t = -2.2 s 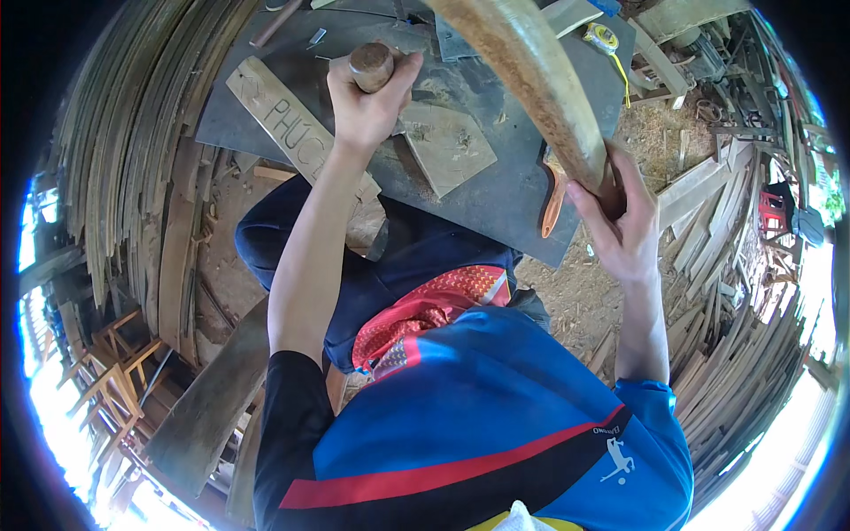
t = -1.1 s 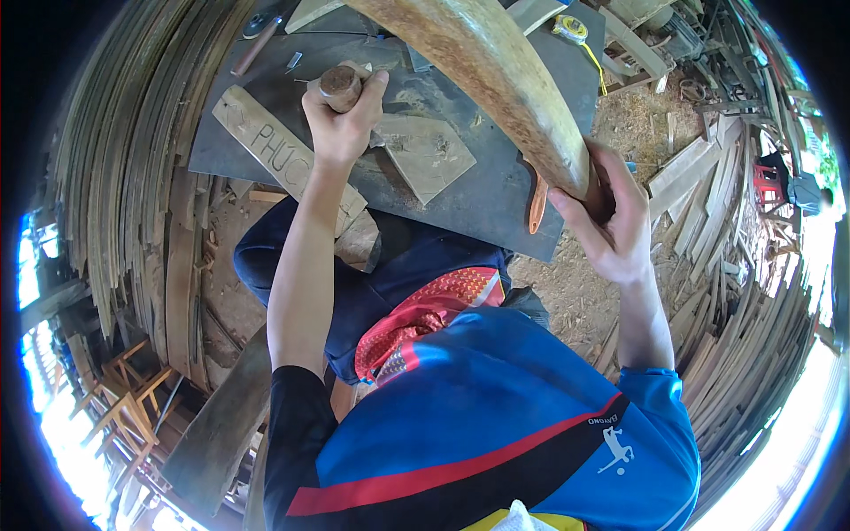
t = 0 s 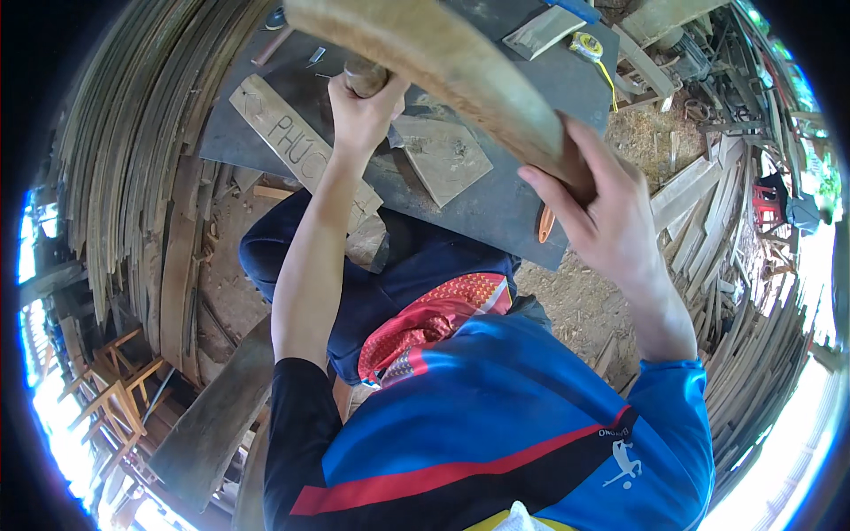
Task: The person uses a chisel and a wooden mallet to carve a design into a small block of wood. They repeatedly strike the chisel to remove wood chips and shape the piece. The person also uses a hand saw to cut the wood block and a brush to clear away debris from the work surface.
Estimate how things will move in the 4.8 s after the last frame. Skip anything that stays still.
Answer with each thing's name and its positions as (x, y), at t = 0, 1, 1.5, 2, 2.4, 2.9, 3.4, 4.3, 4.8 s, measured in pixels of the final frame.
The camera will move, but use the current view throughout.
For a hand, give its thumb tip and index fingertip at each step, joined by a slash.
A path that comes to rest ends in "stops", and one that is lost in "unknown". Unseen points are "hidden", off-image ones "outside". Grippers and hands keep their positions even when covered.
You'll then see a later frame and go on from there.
long curved wooden mallet: (452, 69) (505, 79) (506, 80) (477, 76) (479, 69) (450, 75) (488, 76) (455, 67) (496, 67)
wooden-handled chisel: (369, 88) (380, 84) (381, 86) (384, 90) (387, 90) (389, 85) (383, 88) (394, 88) (393, 80)
left hand: (407, 68)/(400, 85) (420, 63)/(411, 84) (419, 69)/(408, 92) (418, 76)/(409, 95) (427, 73)/(416, 93) (429, 72)/(416, 90) (422, 70)/(415, 89) (436, 71)/(423, 90) (422, 71)/(415, 89)
right hand: (526, 173)/(548, 116) (544, 167)/(563, 126) (544, 174)/(576, 107) (521, 182)/(542, 120) (531, 168)/(563, 123) (522, 172)/(545, 129) (527, 164)/(553, 113) (525, 164)/(558, 125) (525, 163)/(566, 104)

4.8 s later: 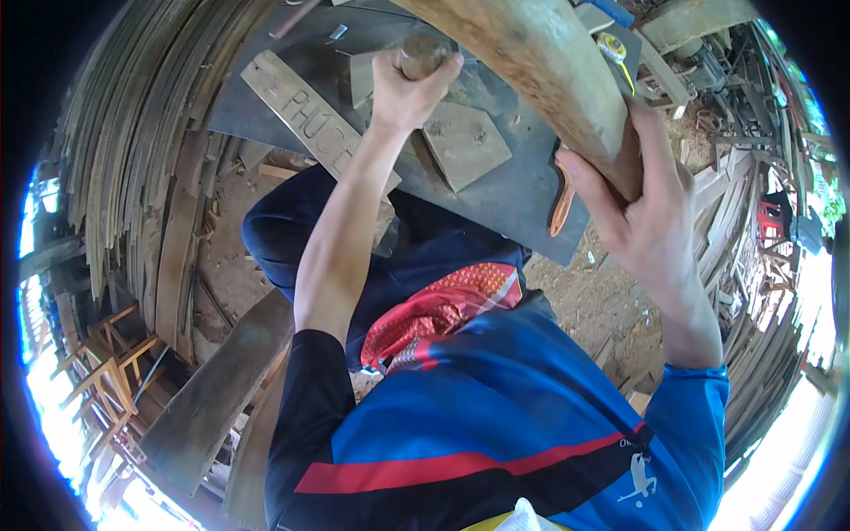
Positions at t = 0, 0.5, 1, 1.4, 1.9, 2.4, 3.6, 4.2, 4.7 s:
long curved wooden mallet: (538, 60) (456, 71) (472, 43) (463, 52) (455, 47) (462, 29) (412, 11) (339, 86) (505, 86)
wooden-handled chisel: (420, 66) (408, 82) (411, 68) (403, 61) (405, 78) (410, 70) (364, 115) (326, 152) (371, 181)
left hand: (450, 59)/(442, 77) (448, 52)/(442, 69) (452, 51)/(443, 70) (447, 46)/(436, 66) (423, 29)/(417, 56) (440, 35)/(429, 58) (357, 101)/(359, 107) (353, 133)/(346, 128) (369, 166)/(375, 171)
right hand: (559, 157)/(603, 104) (542, 171)/(569, 128) (545, 145)/(587, 115) (532, 145)/(565, 111) (522, 137)/(560, 104) (522, 118)/(567, 82) (490, 111)/(537, 70) (429, 169)/(457, 98) (545, 169)/(564, 148)

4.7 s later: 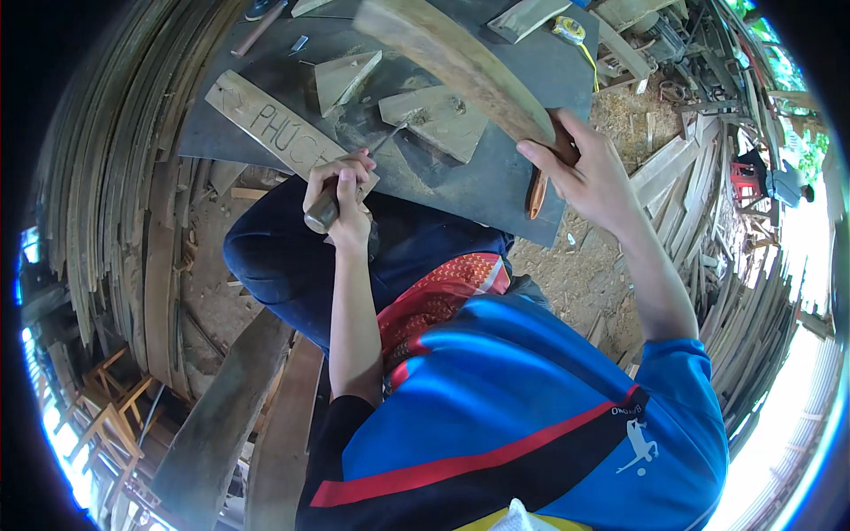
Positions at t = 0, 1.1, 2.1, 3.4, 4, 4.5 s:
long curved wooden mallet: (471, 73) (400, 234) (483, 130) (477, 129) stops
wooden-handled chisel: (345, 183) (382, 165) (337, 144) (374, 95) (370, 66) (384, 99)
angular wood block with drawn outline: (438, 122) (443, 113) (436, 109) (460, 105) stops
left hand: (342, 168)/(348, 173) (371, 179)/(372, 180) (333, 126)/(338, 135) (400, 78)/(393, 79) (402, 42)/(396, 63) (412, 81)/(409, 87)
right hand: (520, 149)/(535, 127) (484, 262)/(480, 215) (490, 166)/(494, 167) (487, 162)/(490, 166) (486, 161)/(486, 165) (493, 162)/(496, 163)

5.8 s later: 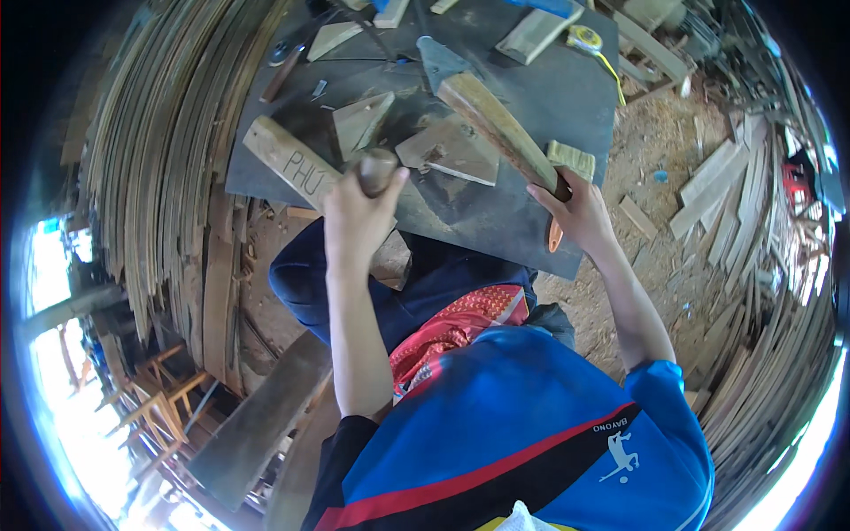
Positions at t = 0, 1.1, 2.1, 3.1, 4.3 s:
long curved wooden mallet: (507, 135) (505, 84) stops
wooden-handled chisel: (379, 173) (413, 153) (367, 204) (329, 228) (301, 149)
angular wood block with drawn outline: (454, 150) (449, 144) (428, 197) (353, 264) (424, 165)
left hand: (397, 173)/(377, 177) (428, 168)/(396, 155) (372, 191)/(364, 177) (369, 225)/(366, 208) (290, 122)/(289, 124)
right hand: (531, 188)/(551, 177) (466, 177)/(455, 119) (472, 189)/(457, 176) (462, 228)/(425, 217) (441, 162)/(444, 167)

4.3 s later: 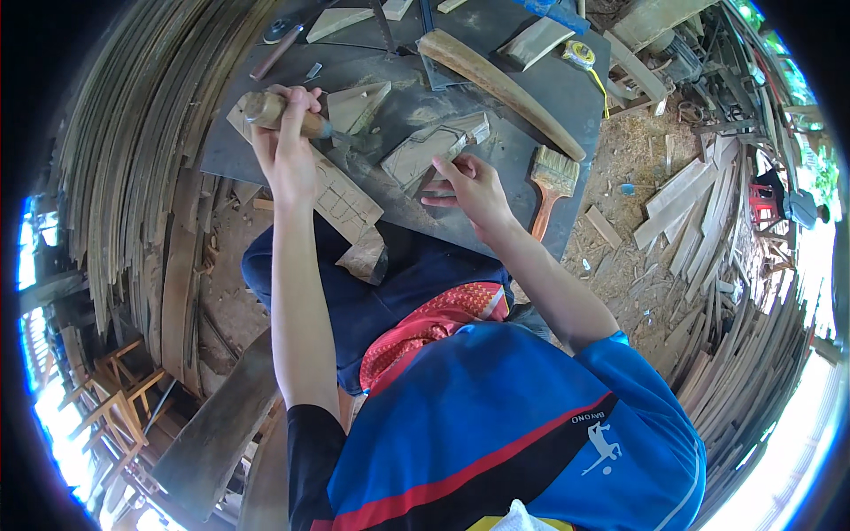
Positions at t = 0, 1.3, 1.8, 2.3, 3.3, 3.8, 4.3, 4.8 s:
long curved wooden mallet: (505, 89) (505, 89) (505, 89) (505, 89) (505, 89) (502, 86) (489, 78) (505, 64)
wooden-handled chisel: (303, 122) (306, 104) (317, 112) stops
angular wood block with drawn outline: (432, 153) (440, 167) (442, 167) (429, 167) (432, 162) (430, 153) (377, 140) (363, 194)
left hand: (297, 92)/(295, 95) (297, 103)/(285, 100) (429, 239)/(415, 170) (435, 227)/(432, 176) (421, 196)/(421, 157) (430, 175)/(411, 153) (345, 139)/(362, 138) (353, 200)/(347, 191)
right hand: (437, 156)/(436, 162) (444, 188)/(448, 165) (435, 193)/(440, 169) (432, 204)/(435, 175) (440, 190)/(440, 178) (504, 126)/(517, 113) (499, 93)/(509, 75) (499, 71)/(513, 54)

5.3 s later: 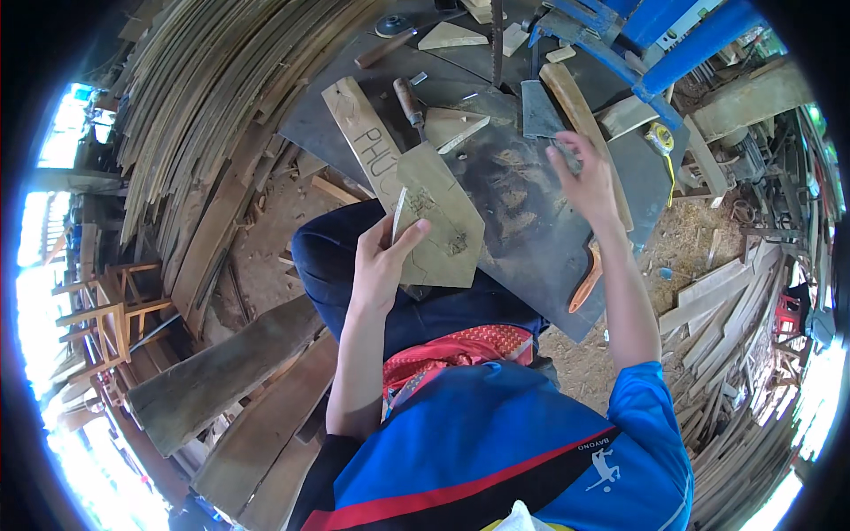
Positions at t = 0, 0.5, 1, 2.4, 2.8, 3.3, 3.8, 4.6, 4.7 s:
angular wood block with drawn outline: (436, 219) (434, 234) (448, 231) (482, 247) (385, 222) (374, 210) (398, 216) (402, 228) (405, 228)
narrow saw blade with grey wrapped handle: (538, 104) (538, 104) (538, 104) (554, 106) (566, 192) (545, 209) (512, 177) (566, 205) (556, 206)
left hand: (425, 222)/(423, 213) (423, 236)/(420, 227) (438, 225)/(435, 219) (483, 258)/(458, 260) (384, 224)/(400, 198) (363, 218)/(386, 186) (386, 221)/(408, 191) (388, 222)/(418, 196) (388, 225)/(417, 196)
right hand: (553, 151)/(561, 137) (561, 201)/(571, 187) (630, 231)/(642, 227) (552, 112)/(561, 117) (575, 216)/(562, 219) (551, 225)/(544, 230) (497, 209)/(524, 195) (516, 239)/(524, 240) (499, 247)/(520, 238)

